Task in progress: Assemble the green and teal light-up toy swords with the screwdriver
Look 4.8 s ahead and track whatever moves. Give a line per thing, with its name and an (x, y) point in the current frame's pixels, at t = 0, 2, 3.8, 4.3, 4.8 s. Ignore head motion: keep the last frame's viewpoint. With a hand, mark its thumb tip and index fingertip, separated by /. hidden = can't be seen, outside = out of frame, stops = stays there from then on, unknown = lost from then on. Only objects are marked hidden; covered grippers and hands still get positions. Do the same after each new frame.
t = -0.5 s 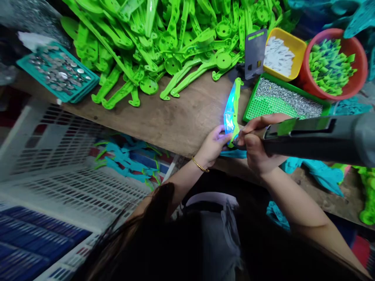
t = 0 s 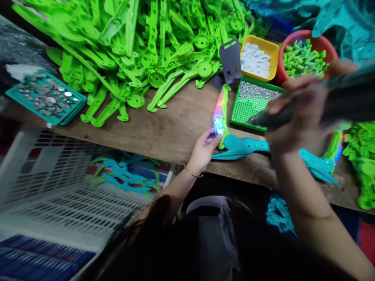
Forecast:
dark grey electric screwdriver: hidden (311, 129) (348, 116) (344, 83) (339, 146)
teal and green light-up toy sword: (271, 148) (262, 151) (272, 151) (272, 148) (262, 148)
left hand: (224, 137)/(221, 131) (217, 158)/(213, 156) (243, 156)/(234, 141) (249, 151)/(243, 143) (251, 150)/(244, 143)

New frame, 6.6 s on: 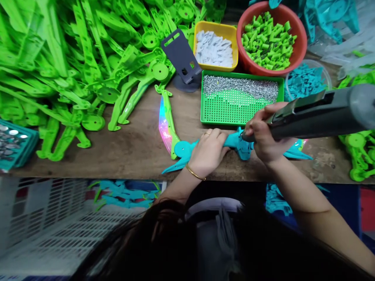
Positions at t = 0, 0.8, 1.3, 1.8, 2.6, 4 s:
dark grey electric screwdriver: (311, 119) (306, 56) (338, 151) (326, 103) (314, 57) (330, 51)
teal and green light-up toy sword: (243, 144) (243, 143) (243, 143) (243, 143) (242, 143) (235, 143)
left hand: (229, 148)/(229, 138) (243, 161)/(234, 131) (248, 163)/(234, 131) (245, 159)/(233, 131) (247, 162)/(234, 132) (242, 163)/(225, 131)
right hand: (252, 122)/(262, 107) (267, 60)/(275, 57) (303, 144)/(329, 123) unknown

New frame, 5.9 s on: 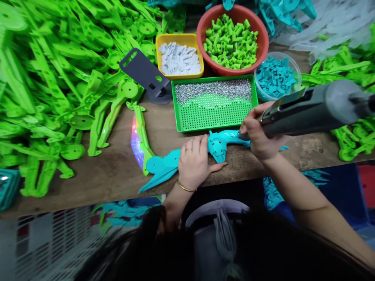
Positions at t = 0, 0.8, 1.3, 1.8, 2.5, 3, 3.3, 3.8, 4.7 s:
dark grey electric screwdriver: (305, 112) (275, 46) (288, 44) (277, 44) (291, 80) (305, 113) (271, 44) (306, 79) (335, 126)
teal and green light-up toy sword: (217, 146) (207, 151) (203, 148) (206, 148) (202, 147) stops
left hand: (228, 164)/(206, 135) (218, 170)/(198, 140) (233, 164)/(218, 135) (242, 157)/(232, 137) (239, 155)/(231, 136) stops
right hand: (243, 122)/(249, 114) (235, 58)/(240, 51) (243, 53)/(243, 48) (238, 52)/(241, 52) unknown

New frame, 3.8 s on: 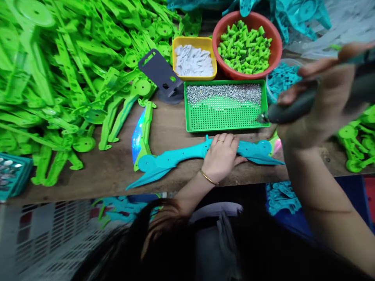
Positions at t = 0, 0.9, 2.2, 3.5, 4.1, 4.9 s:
dark grey electric screwdriver: (328, 92) (354, 138) (316, 60) outside (321, 62) (362, 161)
teal and green light-up toy sword: (208, 148) (211, 148) (211, 151) (216, 154) (202, 153) (204, 155)
left hand: (248, 161)/(240, 140) (247, 160)/(240, 140) (247, 160)/(240, 140) (268, 170)/(263, 138) (264, 172)/(253, 140) (265, 171)/(253, 139)
right hand: (313, 66)/(314, 57) (311, 128)/(327, 120) (289, 65)/(286, 58) (344, 156)/(347, 138) (276, 70)/(276, 67) (319, 166)/(320, 138)

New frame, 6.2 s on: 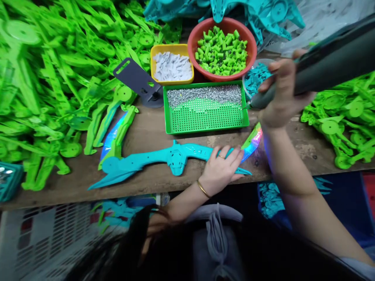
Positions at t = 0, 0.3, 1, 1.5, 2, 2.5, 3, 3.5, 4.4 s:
dark grey electric screwdriver: (322, 69) (330, 126) (320, 97) (294, 65) (322, 58) (331, 57) (288, 62) (349, 63) (343, 79)
left hand: (244, 176)/(243, 153) (245, 175)/(243, 153) (245, 176)/(243, 154) (246, 176)/(243, 154) (240, 132)/(234, 122) (232, 117)/(229, 115) (231, 122)/(225, 124) (248, 179)/(246, 155) (248, 176)/(247, 155)
right hand: (286, 68)/(283, 63) (295, 121)/(301, 110) (273, 102)/(281, 99) (252, 72)/(255, 77) (277, 61)/(274, 63) (279, 64)/(273, 67) (254, 65)/(252, 71) (311, 59)/(307, 58) (299, 81)/(298, 82)

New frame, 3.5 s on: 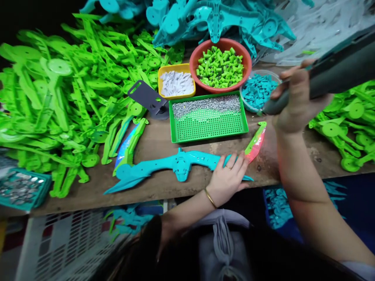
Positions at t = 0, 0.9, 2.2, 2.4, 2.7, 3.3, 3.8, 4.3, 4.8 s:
dark grey electric screwdriver: (328, 75) (329, 87) hidden hidden hidden hidden hidden hidden hidden
teal and green light-up toy sword: (182, 164) (184, 164) hidden hidden (213, 183) (235, 193) (244, 224) (238, 213) (243, 194)
right hand: (294, 74)/(293, 71) (290, 89)/(290, 90) (342, 237)/(343, 213) outside/(373, 170) (367, 155)/outside (232, 201)/(228, 195) (121, 268)/(99, 265) (142, 252)/(115, 229) (151, 227)/(146, 196)

